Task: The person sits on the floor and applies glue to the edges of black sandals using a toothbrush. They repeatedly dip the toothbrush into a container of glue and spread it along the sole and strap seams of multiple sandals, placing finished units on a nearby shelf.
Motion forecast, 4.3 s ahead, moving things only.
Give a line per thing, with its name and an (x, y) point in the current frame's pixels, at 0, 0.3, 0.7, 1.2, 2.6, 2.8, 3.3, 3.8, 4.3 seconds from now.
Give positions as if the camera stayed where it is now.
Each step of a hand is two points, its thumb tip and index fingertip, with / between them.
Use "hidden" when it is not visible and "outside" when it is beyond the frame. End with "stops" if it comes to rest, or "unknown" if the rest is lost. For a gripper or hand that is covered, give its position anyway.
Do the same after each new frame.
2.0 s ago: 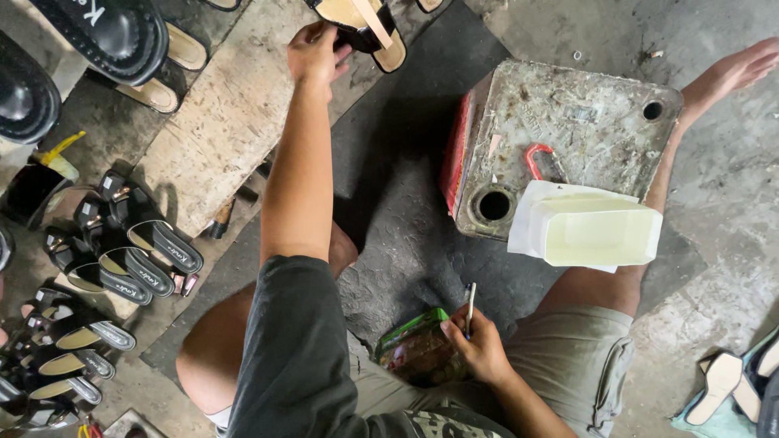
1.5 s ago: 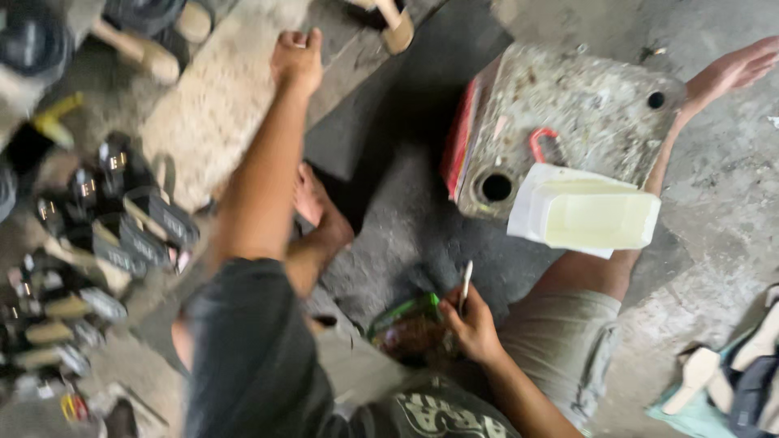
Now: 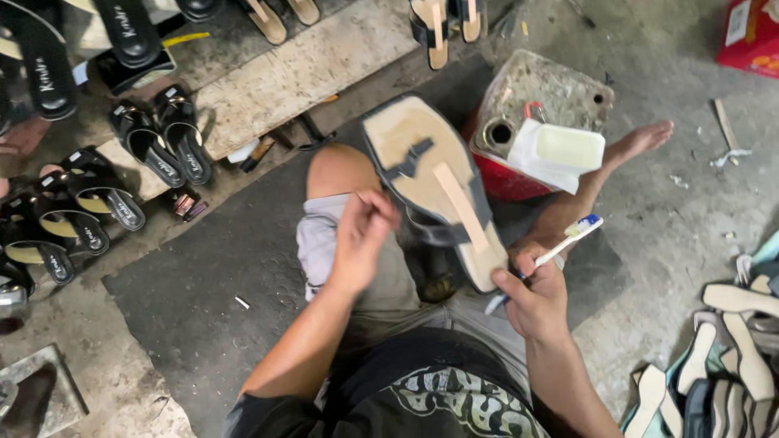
white and blue toothbrush: (548, 257) (564, 277) (591, 210) (596, 162) (520, 268) (514, 297) (572, 194) (604, 159) (518, 277)
black sandal with tan underside: (438, 189) (463, 219) (456, 252) (466, 266) (490, 267) (486, 262) (484, 265) (466, 248) (500, 251)
left hand: (391, 215)/(392, 202) (402, 223)/(446, 192) (405, 231)/(446, 229) (449, 271)/(455, 236) (495, 337)/(469, 284) (490, 328)/(468, 282) (495, 332)/(461, 255) (485, 305)/(447, 228) (503, 322)/(482, 256)
right hand: (496, 275)/(524, 270) (524, 302)/(547, 296) (586, 223)/(600, 216) (603, 171)/(602, 159) (524, 279)/(529, 263) (521, 302)/(525, 288) (576, 205)/(581, 194) (618, 176)/(616, 164) (528, 290)/(524, 275)

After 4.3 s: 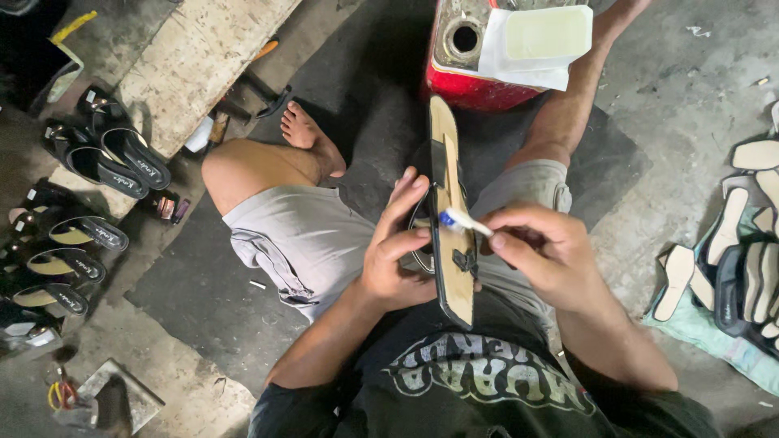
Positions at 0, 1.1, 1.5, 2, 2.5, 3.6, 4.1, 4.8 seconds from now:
white and blue toothbrush: (484, 230) (499, 253) (496, 263) (507, 251) (511, 243) (518, 229) (509, 260) (496, 246)
black sandal with tan underside: (452, 213) (451, 230) (453, 234) (467, 248) (469, 252) (464, 251) (463, 263) (438, 251)
left hand: (474, 286)/(427, 231) (469, 285)/(430, 205) (471, 295)/(433, 196) (473, 305)/(457, 203) (451, 269)/(458, 197) (415, 232)/(450, 181) (401, 216)/(460, 188) (358, 203)/(441, 188)
right hand: (497, 242)/(490, 227) (499, 255)/(502, 244) (497, 262)/(504, 252) (508, 251)/(517, 240) (516, 235)/(524, 229) (531, 229)/(535, 216) (518, 248)/(521, 243) (507, 250)/(509, 238)

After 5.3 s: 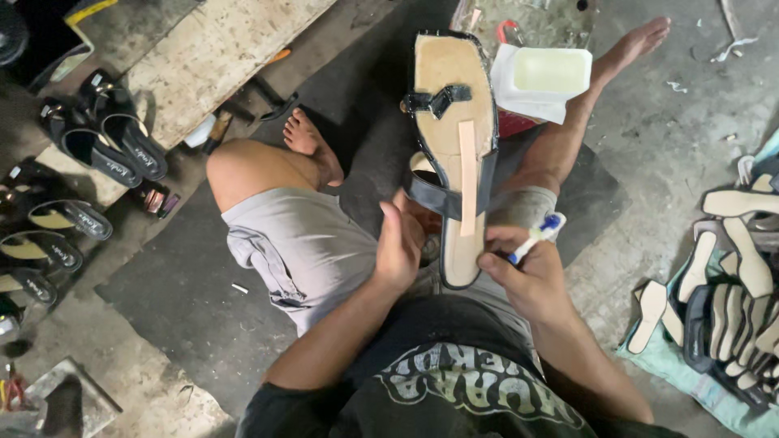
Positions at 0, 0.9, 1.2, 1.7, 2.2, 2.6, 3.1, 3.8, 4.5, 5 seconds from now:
white and blue toothbrush: (528, 246) (587, 83) (554, 169) (507, 206) (493, 242) (481, 259) (490, 246) (488, 253) (573, 248) (581, 107)
black sandal with tan underside: (456, 156) (424, 189) (451, 194) (471, 208) (458, 181) (440, 175) (444, 179) (424, 170) (476, 172) (454, 176)
left hand: (376, 199)/(422, 165) (396, 189)/(440, 192) (416, 203)/(457, 212) (432, 226)/(460, 255) (421, 219)/(455, 196) (410, 216)/(435, 172) (418, 227)/(436, 180) (411, 221)/(412, 168) (475, 232)/(451, 183) (470, 216)/(434, 159)
right hand: (486, 260)/(486, 236) (601, 101)/(600, 89) (563, 179)/(563, 165) (514, 205)/(518, 197) (499, 236)/(506, 231) (487, 253)/(490, 250) (497, 246)/(501, 238) (492, 257)/(493, 248) (520, 220)/(549, 222) (580, 124)/(593, 108)

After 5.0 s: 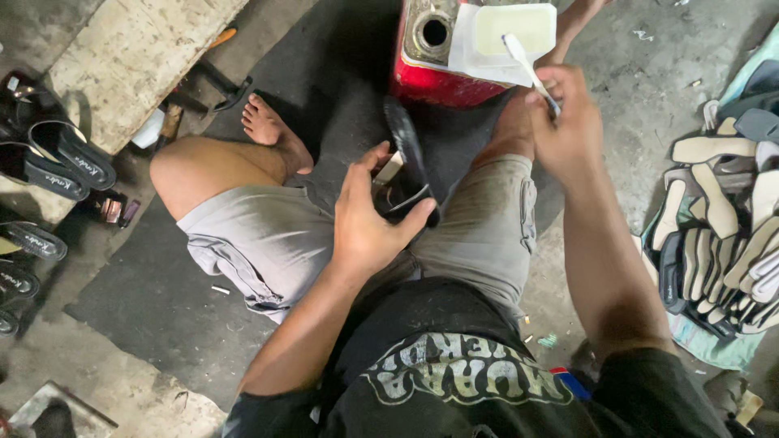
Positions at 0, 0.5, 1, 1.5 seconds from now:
white and blue toothbrush: (532, 75) (543, 57) (451, 243) (448, 247)
black sandal with tan underside: (408, 164) (396, 175) (402, 177) (394, 170)
left hand: (429, 204)/(384, 148) (412, 202)/(373, 165) (401, 213)/(385, 220) (401, 213)/(392, 211)
right hand: (532, 93)/(544, 75) (554, 75)/(552, 57) (462, 253)/(454, 238) (454, 251)/(452, 240)

